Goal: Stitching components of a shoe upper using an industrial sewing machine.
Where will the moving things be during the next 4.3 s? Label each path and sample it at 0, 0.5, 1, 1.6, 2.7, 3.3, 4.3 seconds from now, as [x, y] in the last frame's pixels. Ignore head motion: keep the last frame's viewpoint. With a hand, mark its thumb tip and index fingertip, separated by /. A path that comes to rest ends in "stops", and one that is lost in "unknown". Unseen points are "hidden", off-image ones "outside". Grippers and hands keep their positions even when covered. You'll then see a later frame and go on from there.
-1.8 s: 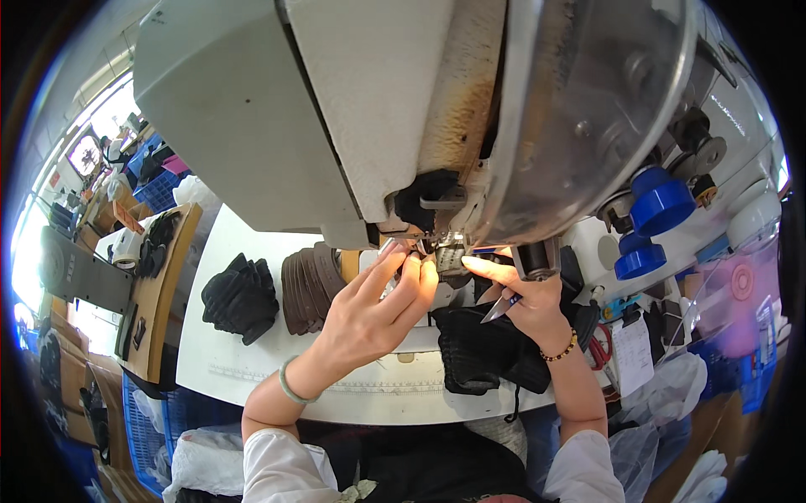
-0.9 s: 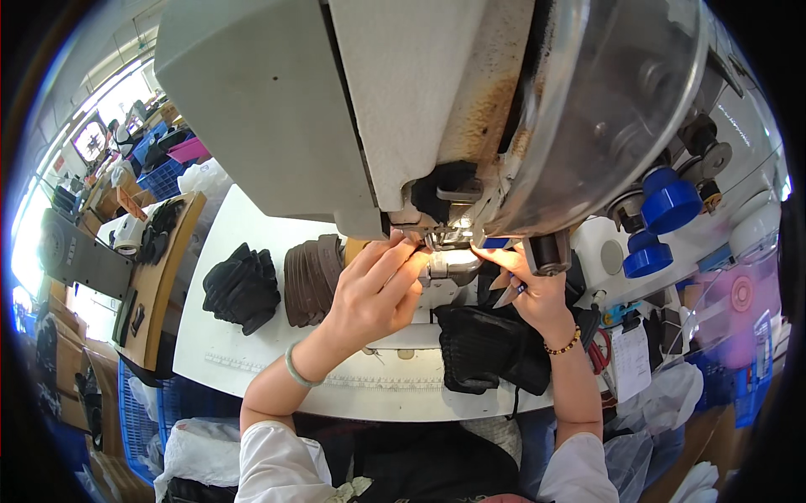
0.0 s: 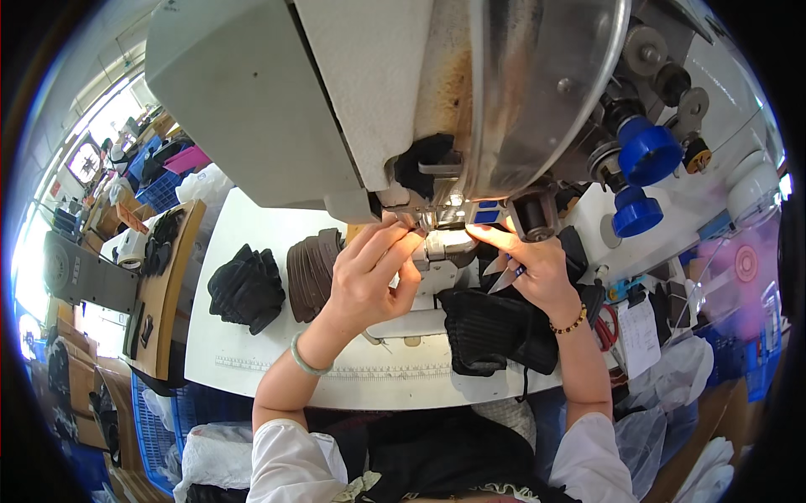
blue-handled thread snips: [508, 275] [499, 275] [544, 281] [598, 289] [491, 350] [503, 342] [515, 324]
black ribbed shoe upper piece: hidden hidden hidden [564, 251] [472, 281] [477, 284] [478, 278]
brown leather strip: hidden hidden hidden [326, 257] [404, 272] [437, 313] [452, 314]
left hand: [401, 258]/[414, 236] [396, 256]/[410, 233] [400, 247]/[413, 228] [342, 249]/[320, 247] [380, 300]/[405, 244] [407, 300]/[436, 273] [401, 289]/[441, 257]
right hand: [506, 266]/[480, 236] [501, 258]/[470, 223] [545, 178]/[553, 175] [596, 280]/[605, 240] [503, 300]/[472, 277] [500, 293]/[478, 274] [495, 291]/[485, 261]

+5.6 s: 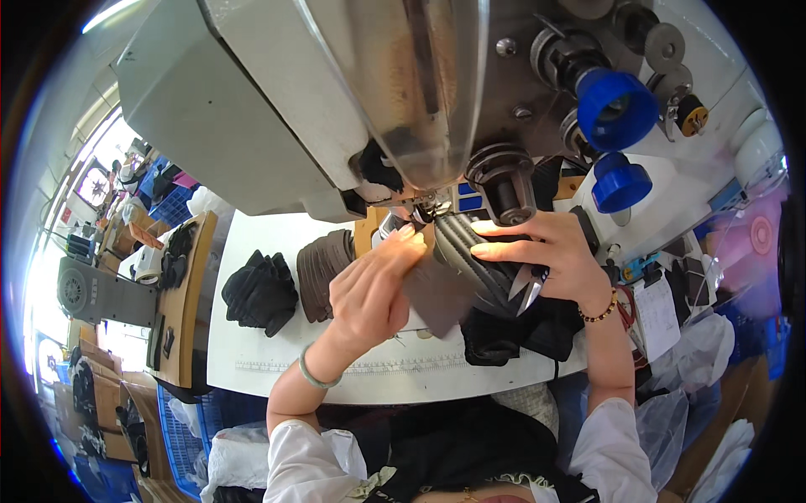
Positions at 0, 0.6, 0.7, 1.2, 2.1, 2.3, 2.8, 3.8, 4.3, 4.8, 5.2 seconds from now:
blue-handled thread snips: [529, 284] [525, 289] [520, 285] [513, 281] hidden hidden hidden [557, 181] [574, 203] [584, 212] [532, 280]
black ribbed shoe upper piece: hidden hidden hidden hidden hidden hidden hidden [264, 166] [233, 280] [274, 303] [262, 289]
black ribbed shoe upper piece: [479, 262] [475, 256] [473, 252] [468, 247] [481, 245] stops
brown leather strip: [435, 287] [465, 296] [458, 291] [455, 285] [443, 271] stops
left hand: [403, 268]/[409, 243] [416, 273]/[429, 253] [414, 268]/[428, 247] [417, 268]/[432, 244] [402, 202]/[406, 198] [405, 201]/[407, 198] [410, 192]/[404, 188] [245, 178]/[238, 176] [237, 270]/[232, 257] [276, 276]/[262, 254] [215, 277]/[212, 251]
right hand: [518, 267]/[479, 252] [503, 280]/[480, 247] [501, 275]/[478, 241] [494, 275]/[476, 237] [495, 183]/[493, 166] [482, 189]/[482, 165] [490, 185]/[495, 180] [549, 183]/[555, 165] [567, 208]/[569, 180] [567, 214]/[576, 194] [513, 279]/[510, 225]

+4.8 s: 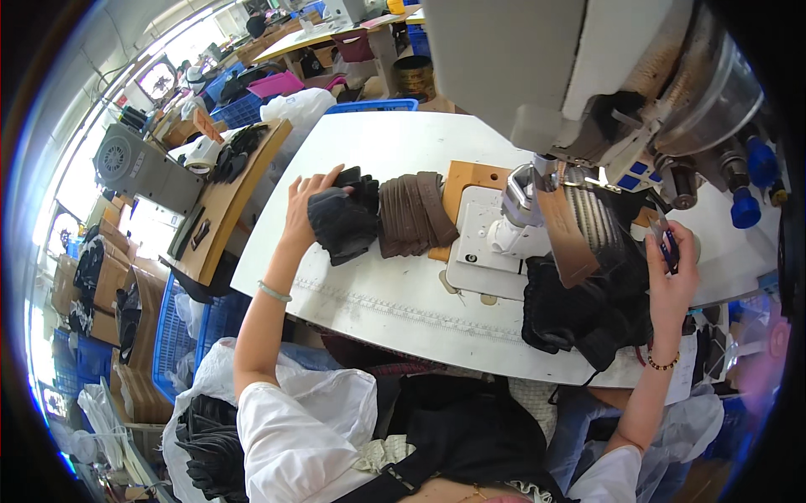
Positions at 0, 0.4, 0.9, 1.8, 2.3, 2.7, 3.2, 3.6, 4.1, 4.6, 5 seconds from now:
blue-handled thread snips: [665, 241] [617, 280] [605, 280] [592, 292] [593, 276] [591, 274] [593, 273] [584, 265] [606, 276] [606, 275] [608, 260]
black ribbed shoe upper piece: [340, 223] [341, 204] stops
black ribbed shoe upper piece: [596, 230] [596, 225] [581, 226] [579, 227] [575, 217] [573, 216] [569, 213] [570, 209] [569, 211] [568, 206] hidden
brown leather strip: [565, 236] [565, 236] [557, 247] [566, 253] [561, 232] [561, 236] [557, 216] [558, 209] [556, 206] [552, 195] hidden
left hand: [349, 197]/[341, 172] [291, 175]/[298, 147] [513, 247]/[548, 220] [523, 252]/[551, 227] [518, 247]/[551, 220] [516, 249]/[552, 221] [527, 241]/[549, 221] [532, 235]/[549, 228] [530, 231]/[547, 226] [527, 221]/[542, 212] [523, 211]/[537, 197]
right hand: [652, 237]/[664, 223] [597, 274]/[618, 223] [601, 255]/[589, 232] [590, 267]/[577, 237] [588, 256]/[580, 224] [588, 253]/[580, 224] [591, 249]/[577, 219] [586, 244]/[577, 212] [593, 246]/[585, 225] [596, 239]/[587, 215] [600, 237]/[594, 212]

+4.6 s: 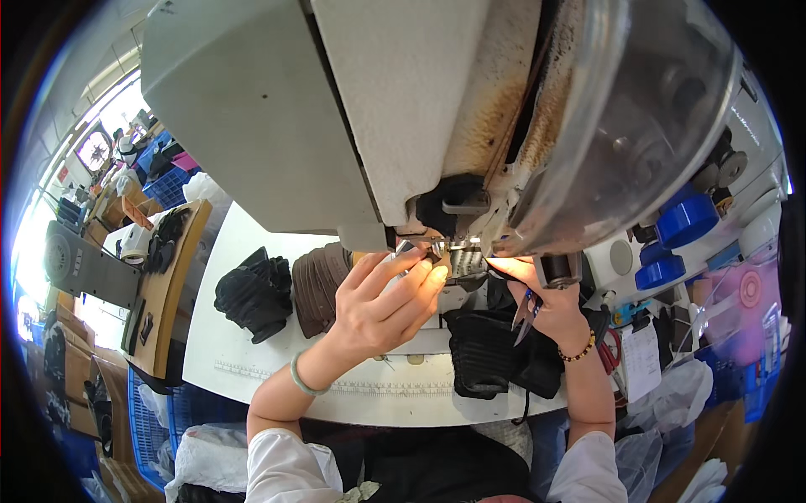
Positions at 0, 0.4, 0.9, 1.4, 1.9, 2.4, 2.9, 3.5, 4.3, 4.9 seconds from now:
blue-handled thread snips: [526, 313] [526, 296] [524, 290] [522, 294] [520, 294] [561, 331] [599, 368] [533, 374] [515, 357] [513, 361]
black ribbed shoe upper piece: hidden hidden hidden hidden hidden [548, 218] [558, 323] [467, 306] [478, 304] [485, 308]
brown leather strip: hidden hidden hidden hidden hidden hidden hidden hidden [345, 272] [440, 325]
left hand: [426, 285]/[437, 275] [422, 274]/[429, 261] [420, 271]/[427, 256] [418, 271]/[425, 258] [415, 269]/[419, 252] [413, 265]/[420, 249] [476, 343]/[514, 393] [446, 310]/[446, 286] [339, 259]/[320, 258] [423, 351]/[437, 288]
right hand: [510, 278]/[492, 261] [514, 274]/[500, 254] [511, 275]/[497, 247] [516, 276]/[495, 251] [519, 278]/[503, 246] [555, 195]/[556, 193] [582, 347]/[613, 321] [525, 336]/[524, 305] [502, 329]/[484, 291] [499, 328]/[488, 294]

